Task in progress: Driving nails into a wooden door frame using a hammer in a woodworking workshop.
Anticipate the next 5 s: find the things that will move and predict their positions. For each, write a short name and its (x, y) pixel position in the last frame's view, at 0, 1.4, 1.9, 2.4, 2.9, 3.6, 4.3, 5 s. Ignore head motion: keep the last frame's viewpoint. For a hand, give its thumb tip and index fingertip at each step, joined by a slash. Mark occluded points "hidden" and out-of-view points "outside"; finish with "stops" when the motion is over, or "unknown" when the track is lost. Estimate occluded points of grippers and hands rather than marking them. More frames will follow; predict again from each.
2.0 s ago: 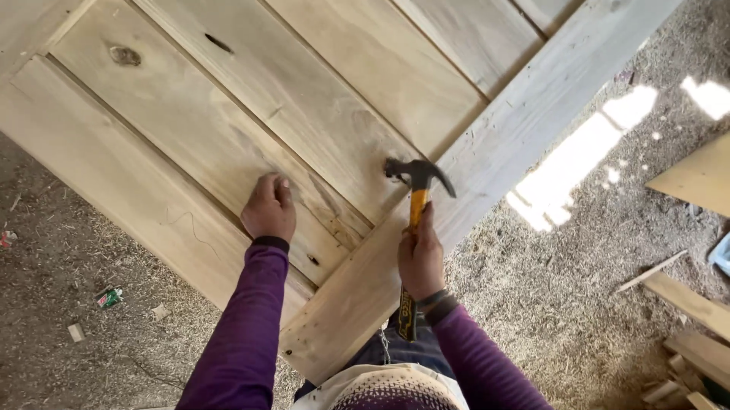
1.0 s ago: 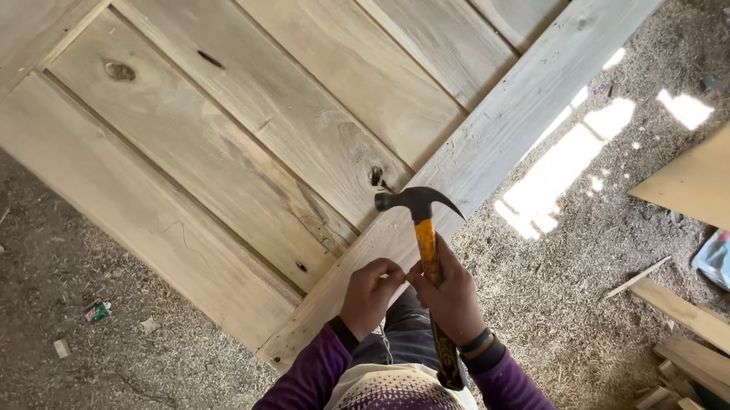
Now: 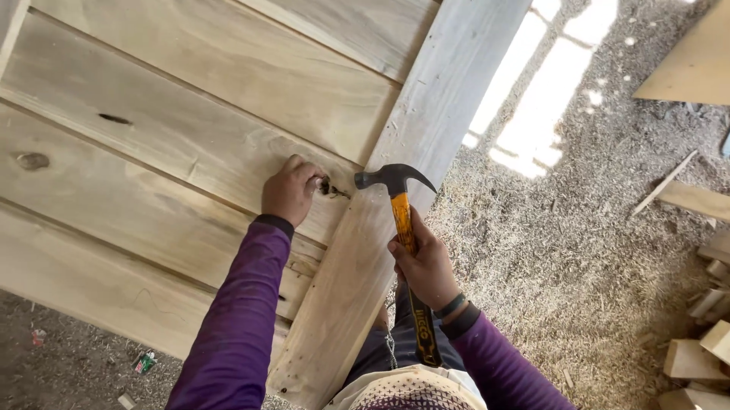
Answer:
claw hammer with yellow and black handle: (403, 219) (411, 217) (369, 210) (357, 217) (365, 214) (353, 215) (344, 219) (369, 231)
left hand: (317, 178)/(318, 175) (315, 183)/(309, 176) (321, 180)/(316, 183) (320, 183)/(316, 181) (229, 206)/(223, 196) (231, 209)/(224, 201) (232, 207)/(226, 199) (279, 256)/(308, 243)
right hand: (390, 245)/(406, 203) (405, 249)/(427, 209) (365, 238)/(383, 200) (357, 243)/(371, 204) (361, 242)/(377, 202) (355, 241)/(365, 202) (349, 244)/(360, 208) (357, 267)/(373, 212)

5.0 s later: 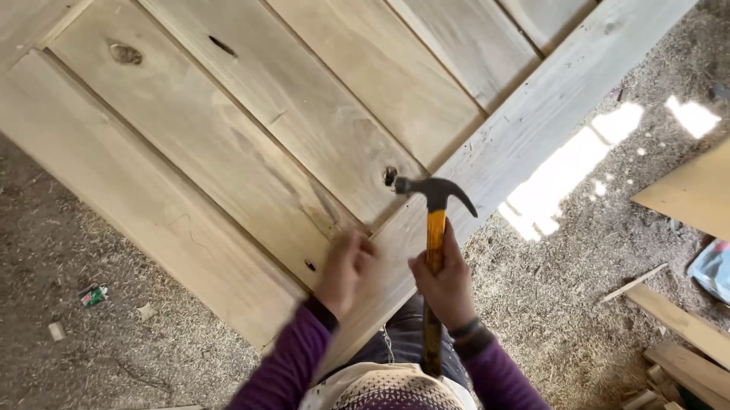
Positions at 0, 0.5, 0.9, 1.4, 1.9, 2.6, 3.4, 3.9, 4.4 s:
claw hammer with yellow and black handle: (436, 233) (398, 281) (397, 287) (453, 213) (444, 184) (430, 128) (392, 132) (385, 126) (403, 143)
left hand: (349, 227)/(369, 226) (386, 274)/(403, 267) (386, 274)/(408, 265) (437, 242)/(447, 247) (457, 233)/(455, 224) (387, 179)/(388, 182) (391, 179)/(392, 182) (394, 178)/(395, 182) (344, 286)/(337, 289)
right hand: (414, 262)/(444, 218) (396, 317)/(405, 264) (402, 324)/(403, 269) (466, 244)/(461, 200) (465, 212)/(441, 168) (450, 148)/(420, 111) (415, 123)/(372, 123) (415, 128)/(368, 122) (429, 134)/(382, 126)

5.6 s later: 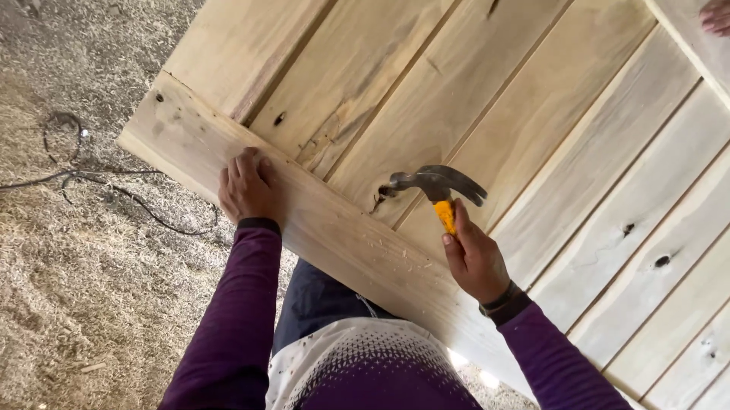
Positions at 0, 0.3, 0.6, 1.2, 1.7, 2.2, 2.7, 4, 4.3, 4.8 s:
claw hammer with yellow and black handle: (445, 216) (444, 211) (433, 211) (430, 213) (432, 211) (418, 196) (412, 203) (449, 270) stops
left hand: (261, 157)/(254, 153) (260, 157)/(252, 152) (263, 156)/(254, 151) (263, 156)/(254, 152) (263, 157)/(254, 152) (261, 155)/(252, 150) (261, 155)/(253, 151) (375, 199)/(365, 200) (377, 199)/(369, 201) (375, 189)/(354, 185)
right hand: (446, 235)/(459, 198) (446, 233)/(457, 196) (436, 235)/(443, 199) (437, 232)/(441, 195) (433, 220)/(420, 213) (419, 205)/(417, 193) (412, 213)/(415, 197) (447, 275)/(447, 266) stops

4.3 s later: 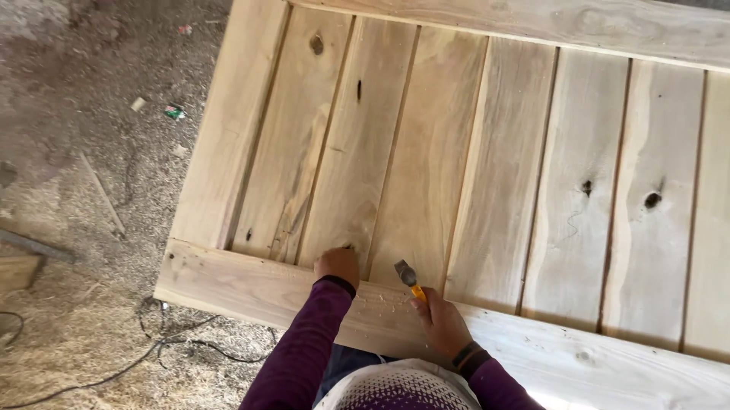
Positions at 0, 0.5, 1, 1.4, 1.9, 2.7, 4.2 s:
claw hammer with yellow and black handle: (419, 294) (420, 290) (418, 290) (417, 289) (370, 250) (357, 277) (362, 275)
left hand: (346, 261)/(343, 265) (340, 254)/(324, 257) (341, 264)/(336, 263) (328, 241)/(322, 248) (247, 264)/(242, 272) (250, 266)/(243, 272) (254, 265)/(245, 272)
right hand: (415, 300)/(418, 295) (415, 299)/(420, 294) (414, 300)/(419, 292) (415, 298)/(419, 291) (371, 250)/(365, 265) (354, 275)/(348, 288) (360, 269)/(355, 286)

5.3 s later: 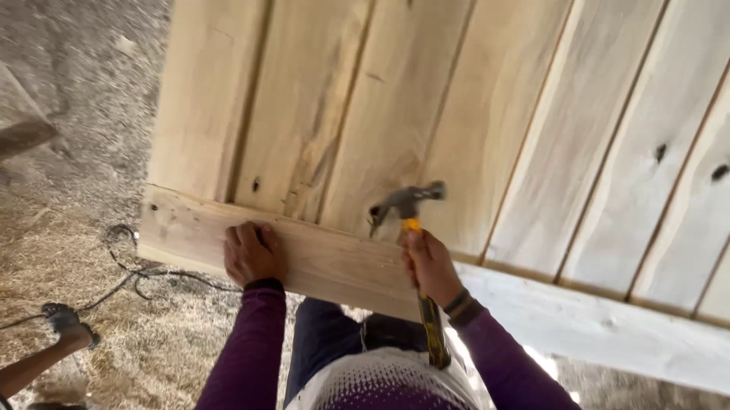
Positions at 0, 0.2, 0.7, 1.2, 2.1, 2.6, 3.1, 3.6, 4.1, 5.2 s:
claw hammer with yellow and black handle: (412, 230) (410, 245) (102, 342) outside (74, 59) outside outside outside outside outside
left hand: (266, 223)/(256, 229) (260, 230)/(255, 233) (96, 303)/(139, 298) (22, 248)/(97, 246) (127, 112)/(136, 120) outside outside outside outside outside
right hand: (410, 233)/(407, 249) (385, 258)/(395, 258) (100, 364)/(113, 333) outside (24, 64)/(64, 65) outside outside outside outside outside

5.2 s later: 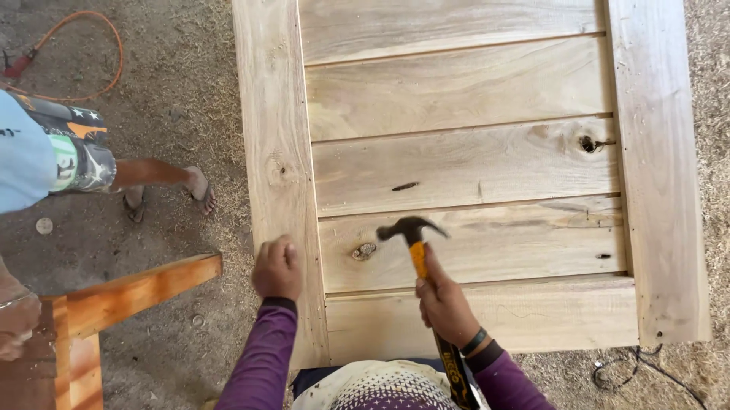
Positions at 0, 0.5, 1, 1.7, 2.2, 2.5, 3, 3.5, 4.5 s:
claw hammer with yellow and black handle: (421, 261) (388, 282) (390, 280) (388, 267) (399, 268) (363, 298) (379, 280) (382, 273) (394, 255)
left hand: (294, 243)/(293, 239) (284, 251)/(279, 237) (284, 251)/(279, 237) (287, 253)/(282, 239) (294, 251)/(300, 247) (332, 271)/(377, 274) (363, 289)/(381, 306) (369, 282)/(373, 282) (364, 253)/(365, 251)
right hand: (418, 284)/(425, 245) (389, 304)/(400, 263) (394, 301)/(399, 260) (397, 292)/(392, 252) (393, 296)/(406, 255) (355, 330)/(368, 283) (366, 304)/(379, 268) (370, 295)/(384, 260) (399, 277)/(399, 241)

